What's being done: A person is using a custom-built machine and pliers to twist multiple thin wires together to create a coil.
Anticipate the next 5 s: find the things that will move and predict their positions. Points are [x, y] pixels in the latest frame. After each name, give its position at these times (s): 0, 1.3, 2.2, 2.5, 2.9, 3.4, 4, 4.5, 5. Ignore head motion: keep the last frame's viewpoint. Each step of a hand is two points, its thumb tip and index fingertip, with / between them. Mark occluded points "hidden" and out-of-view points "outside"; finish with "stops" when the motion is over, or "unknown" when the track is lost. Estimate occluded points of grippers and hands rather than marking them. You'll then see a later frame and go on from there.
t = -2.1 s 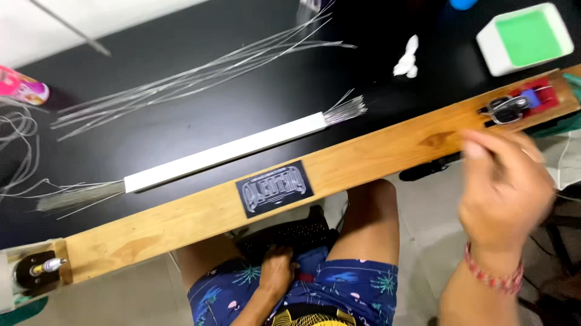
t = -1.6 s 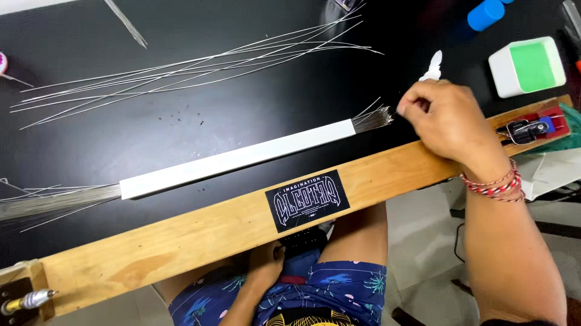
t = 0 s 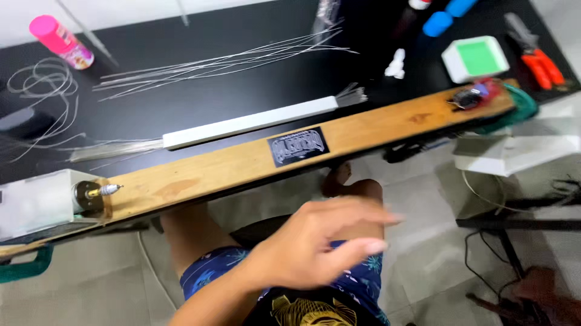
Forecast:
black-handled pliers: hidden hidden hidden hidden hidden hidden [412, 163] [430, 157] [424, 160]
thin core wire strand: hidden hidden [450, 125] [450, 120] [448, 124] [444, 129] [404, 160] [404, 172] hidden
left hand: [380, 244]/[394, 220] [448, 110]/[443, 118] [454, 117]/[457, 121] [452, 117]/[456, 117] [440, 128]/[442, 127] [436, 135]/[441, 137] [393, 177]/[392, 181] [385, 194]/[385, 198] [405, 178]/[399, 164]
right hand: [508, 243]/[483, 216] [471, 146]/[465, 140] [450, 127]/[450, 127] [449, 125]/[447, 126] [456, 126]/[449, 128] [445, 125]/[443, 133] [395, 159]/[411, 151] [461, 170]/[438, 156] [460, 178]/[436, 166]

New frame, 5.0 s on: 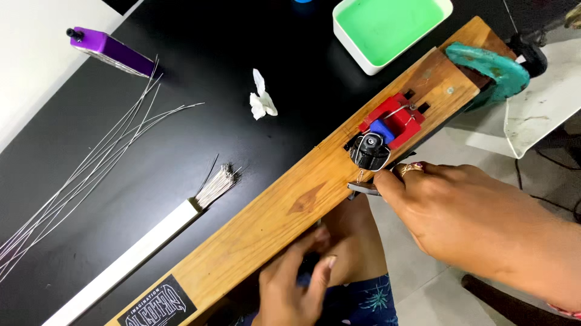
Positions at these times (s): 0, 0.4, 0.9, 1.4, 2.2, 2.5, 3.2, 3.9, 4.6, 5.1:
black-handled pliers: [370, 188] [374, 189] [370, 186] [370, 187] [370, 189] [372, 190] [372, 189] [359, 226] outside outside
thin core wire strand: hidden hidden hidden hidden hidden [353, 186] [351, 187] [205, 308] outside outside
left hand: [331, 258]/[321, 231] [368, 179]/[357, 184] [350, 176]/[369, 183] [355, 182]/[347, 191] [360, 170]/[350, 188] [350, 197]/[362, 190] [344, 197]/[351, 213] [344, 212]/[358, 212] outside outside
right hand: [428, 205]/[390, 192] [411, 201]/[395, 195] [414, 196]/[401, 194] [414, 191]/[392, 187] [410, 194]/[396, 187] [433, 210]/[403, 206] [414, 202]/[396, 198] [410, 202]/[394, 216] outside outside

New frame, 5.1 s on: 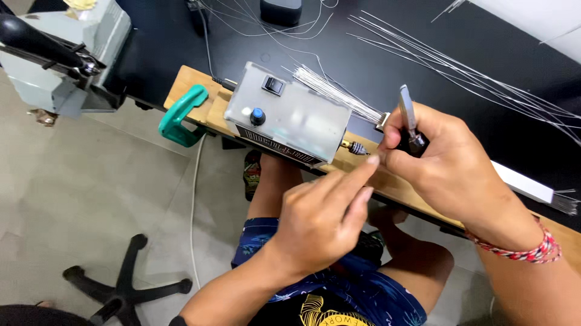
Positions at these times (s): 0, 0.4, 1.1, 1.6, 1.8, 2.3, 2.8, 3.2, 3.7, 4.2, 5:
black-handled pliers: [414, 136] [427, 144] [409, 143] [401, 208] [352, 205] [358, 193] [362, 193] [352, 205] [358, 203] [349, 208] [364, 194]
thin core wire strand: [374, 155] [386, 152] [392, 153] [394, 166] [394, 172] [396, 186] [397, 186] [397, 185] [397, 187] stops
left hand: [366, 189]/[374, 159] [365, 196]/[375, 149] [364, 198]/[370, 163] [381, 187]/[381, 185] [328, 173]/[364, 153] [357, 148]/[359, 158] [360, 152]/[371, 142] [366, 145]/[367, 154] [385, 173]/[366, 156] [370, 167]/[367, 156] [361, 148]/[366, 152]
right hand: [386, 152]/[392, 147] [388, 154]/[404, 154] [396, 153]/[391, 154] [380, 224]/[380, 215] [340, 208]/[322, 193] [345, 183]/[333, 188] [344, 187]/[342, 199] [338, 208]/[326, 202] [348, 200]/[330, 200] [339, 210]/[322, 191] [351, 188]/[345, 207]

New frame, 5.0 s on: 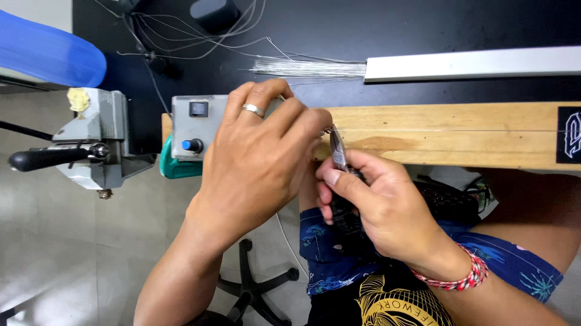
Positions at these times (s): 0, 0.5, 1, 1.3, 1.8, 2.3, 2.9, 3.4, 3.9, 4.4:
black-handled pliers: [342, 169] [344, 168] [345, 168] [344, 166] [364, 186] [503, 224] outside outside hidden hidden
thin core wire strand: [445, 130] [445, 128] [448, 128] [450, 128] [464, 122] stops
left hand: [304, 125]/[315, 124] [321, 134]/[319, 120] [313, 127]/[306, 115] [316, 128]/[308, 132] [310, 124]/[315, 127] [299, 124]/[353, 92] [479, 201]/[512, 194] [425, 241]/[436, 208] [404, 234]/[404, 200] [411, 232]/[403, 200]
right hand: [323, 168]/[325, 191] [332, 167]/[325, 180] [332, 168]/[323, 181] [329, 166]/[324, 181] [351, 198]/[335, 190] [495, 226]/[473, 211] outside outside outside outside

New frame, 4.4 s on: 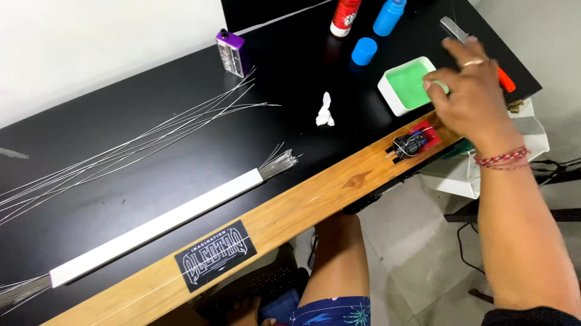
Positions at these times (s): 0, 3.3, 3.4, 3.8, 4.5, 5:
left hand: [277, 319]/[260, 292] outside unknown

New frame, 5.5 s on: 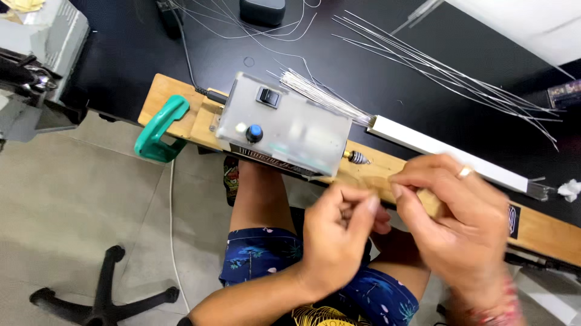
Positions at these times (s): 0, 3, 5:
fine wrapping wire: [381, 184] hidden [349, 200]
left hand: [376, 201]/[374, 203] [471, 207]/[476, 214] [535, 230]/[545, 220]

